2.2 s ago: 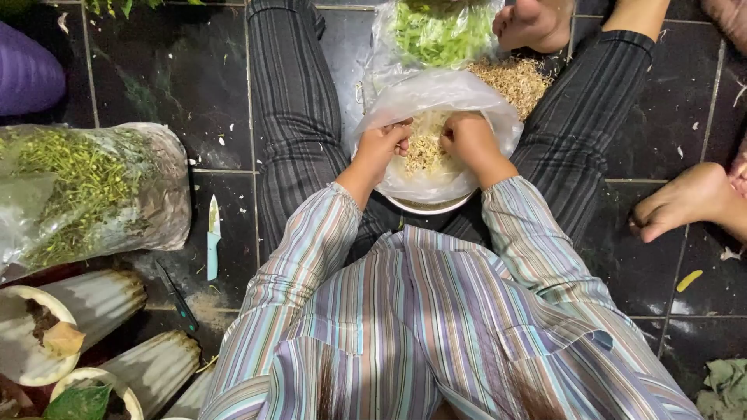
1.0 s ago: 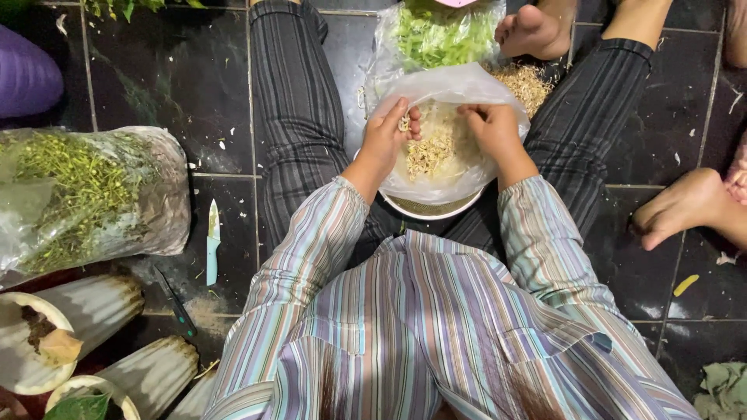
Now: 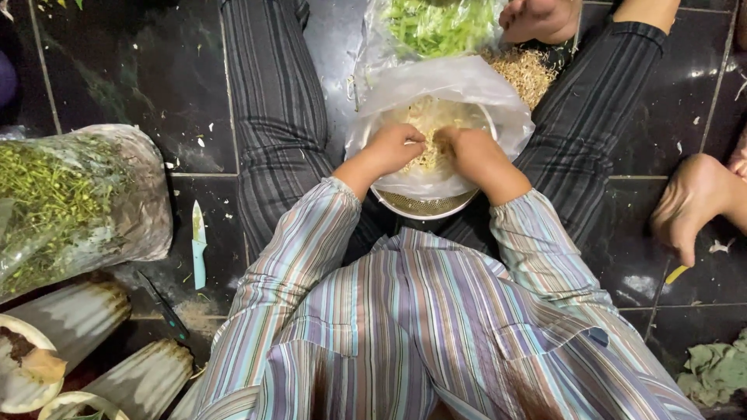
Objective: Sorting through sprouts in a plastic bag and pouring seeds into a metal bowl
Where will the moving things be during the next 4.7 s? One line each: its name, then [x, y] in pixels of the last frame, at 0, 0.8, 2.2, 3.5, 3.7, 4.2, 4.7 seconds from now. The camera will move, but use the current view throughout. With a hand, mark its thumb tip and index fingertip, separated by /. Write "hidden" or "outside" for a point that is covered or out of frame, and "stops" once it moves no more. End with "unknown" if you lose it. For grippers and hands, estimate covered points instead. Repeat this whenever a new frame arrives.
small handful of pale bean sprouts: [404, 127] [410, 136] [415, 149] [411, 148] [411, 149] [391, 125] [400, 133]
left hand: [426, 147]/[424, 138] [423, 139]/[418, 130] [426, 118]/[435, 142] [419, 123]/[431, 140] [419, 123]/[431, 141] [389, 101]/[407, 109] [407, 111]/[418, 121]
right hand: [448, 149]/[439, 138] [440, 181]/[439, 157] [444, 180]/[443, 174] [464, 140]/[466, 134] [468, 138]/[467, 133] [446, 156]/[444, 151] [464, 153]/[460, 145]

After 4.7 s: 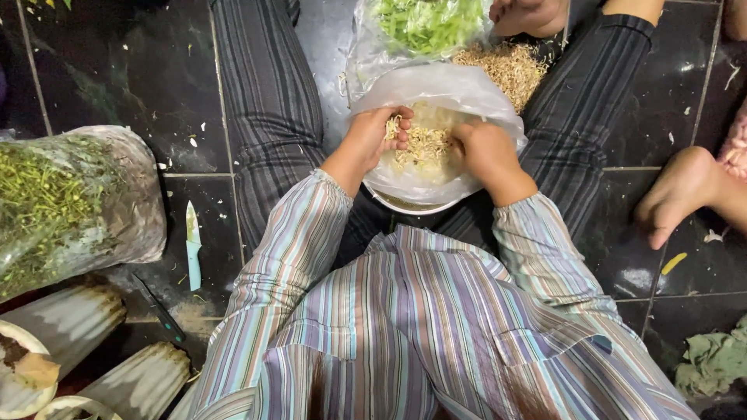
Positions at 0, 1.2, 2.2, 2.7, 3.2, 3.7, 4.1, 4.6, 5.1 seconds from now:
left hand: [399, 105]/[410, 115] [420, 143]/[419, 141] [403, 116]/[406, 115] [407, 114]/[410, 116] [409, 112]/[411, 116] [409, 113]/[412, 118] [415, 119]/[417, 122] [427, 135]/[430, 126] [430, 131]/[432, 122]
right hand: [456, 146]/[452, 138] [429, 150]/[430, 144] [419, 149]/[421, 151] [434, 153]/[431, 152] [433, 161]/[430, 150] [431, 161]/[430, 149] [442, 143]/[441, 138] [440, 130]/[440, 129] [435, 125]/[436, 124]

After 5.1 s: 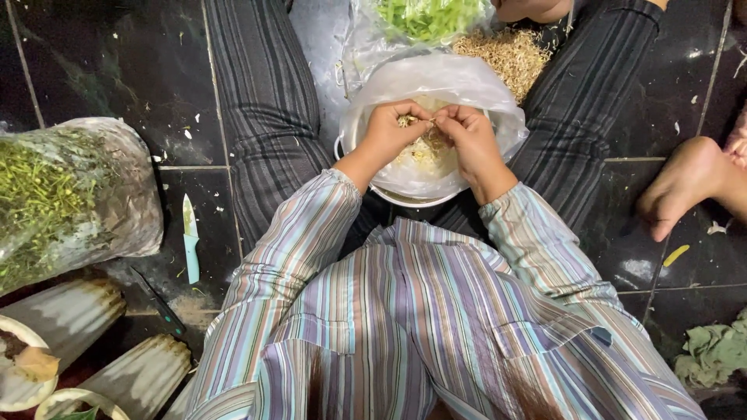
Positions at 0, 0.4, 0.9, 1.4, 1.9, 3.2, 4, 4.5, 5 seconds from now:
small handful of pale bean sprouts: [405, 120] [409, 124] [392, 121] [381, 106] [381, 105] [385, 109] [398, 124] [401, 130] [409, 135]
left hand: [430, 124]/[432, 114] [428, 130]/[429, 125] [400, 112]/[407, 108] [390, 84]/[393, 93] [389, 81]/[393, 92] [394, 85]/[397, 97] [411, 99]/[416, 98] [419, 106]/[422, 108] [423, 106]/[431, 119]
right hand: [435, 117]/[436, 117] [432, 121]/[434, 123] [534, 101]/[527, 101] [446, 144]/[441, 138] [412, 134]/[406, 121] [466, 132]/[452, 126] [445, 136]/[448, 134] [453, 131]/[449, 130] [450, 138]/[450, 126]

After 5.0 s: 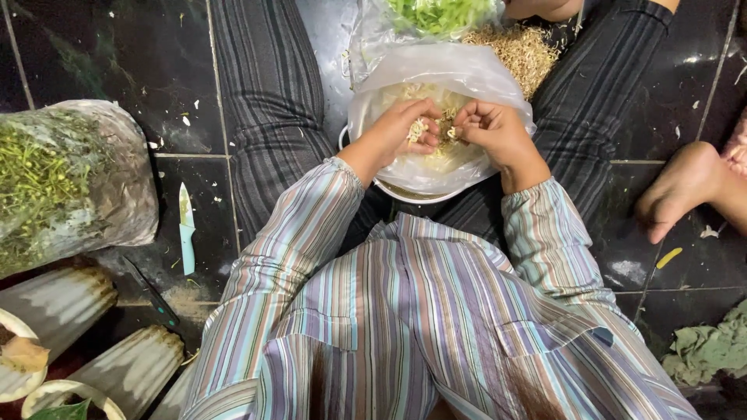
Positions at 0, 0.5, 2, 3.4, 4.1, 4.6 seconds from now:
left hand: [433, 100]/[440, 114] [418, 85]/[448, 121] [407, 82]/[451, 112] [397, 75]/[451, 101] [394, 72]/[454, 104] [386, 71]/[449, 100]
right hand: [458, 134]/[458, 121] [461, 121]/[458, 117] [435, 136]/[440, 127] [446, 133]/[448, 129] [444, 123]/[450, 124] [461, 114]/[460, 102]

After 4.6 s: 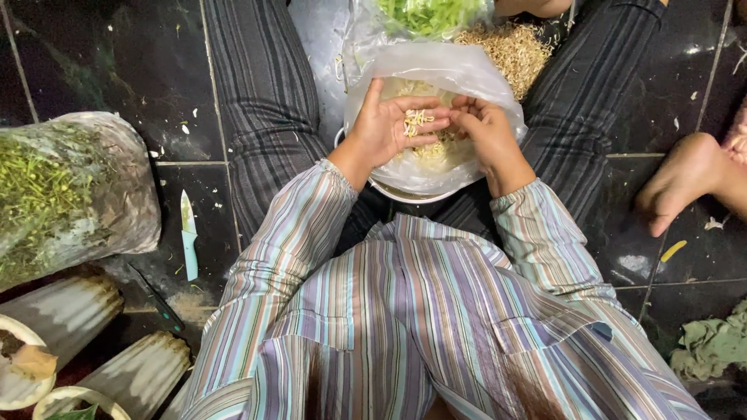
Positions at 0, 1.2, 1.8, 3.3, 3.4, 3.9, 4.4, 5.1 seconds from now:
translucent plastic bag of bean sprouts: [434, 118] [547, 158] [653, 194] [438, 132] [434, 128] [440, 121] [452, 119] [432, 110]
small handful of pale bean sprouts: [417, 121] [341, 164] hidden hidden hidden hidden hidden hidden
left hand: [377, 75]/[440, 101] [328, 134]/[352, 143] [429, 142]/[415, 122] [393, 161]/[390, 154] [392, 163]/[388, 151] [388, 151]/[383, 144] [408, 158]/[407, 156] [409, 125]/[408, 125]
right hand: [454, 115]/[453, 103] [636, 134]/[641, 123] outside/[743, 203] [436, 172]/[438, 153] [437, 167]/[439, 152] [432, 170]/[434, 152] [440, 148]/[438, 136] [450, 131]/[448, 115]

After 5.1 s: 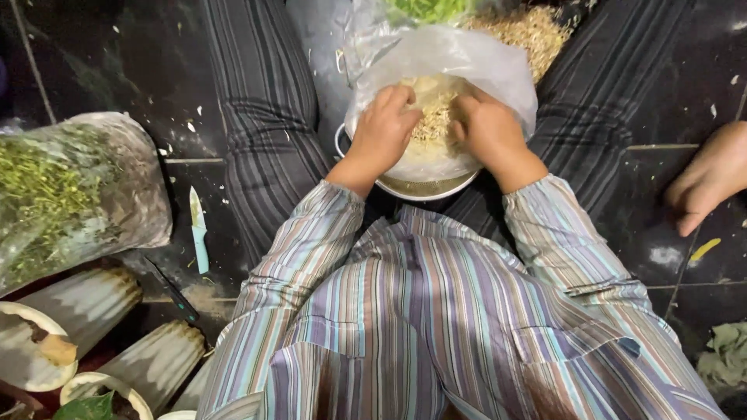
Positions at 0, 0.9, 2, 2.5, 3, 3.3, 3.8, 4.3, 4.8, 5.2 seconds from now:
left hand: [414, 121]/[412, 120] [428, 121]/[425, 118] [411, 109]/[421, 104] [433, 121]/[431, 111] [421, 104]/[424, 103] [434, 116]/[432, 117] [409, 103]/[416, 96] [407, 98]/[419, 96] [415, 103]/[422, 99] [432, 115]/[438, 107]
right hand: [459, 126]/[456, 108] [435, 116]/[435, 115] [444, 125]/[453, 121] [445, 120]/[445, 116] [440, 115]/[441, 117] [437, 119]/[441, 118] [476, 86]/[476, 86] [452, 108]/[451, 103] [455, 103]/[454, 96] [445, 112]/[447, 96]

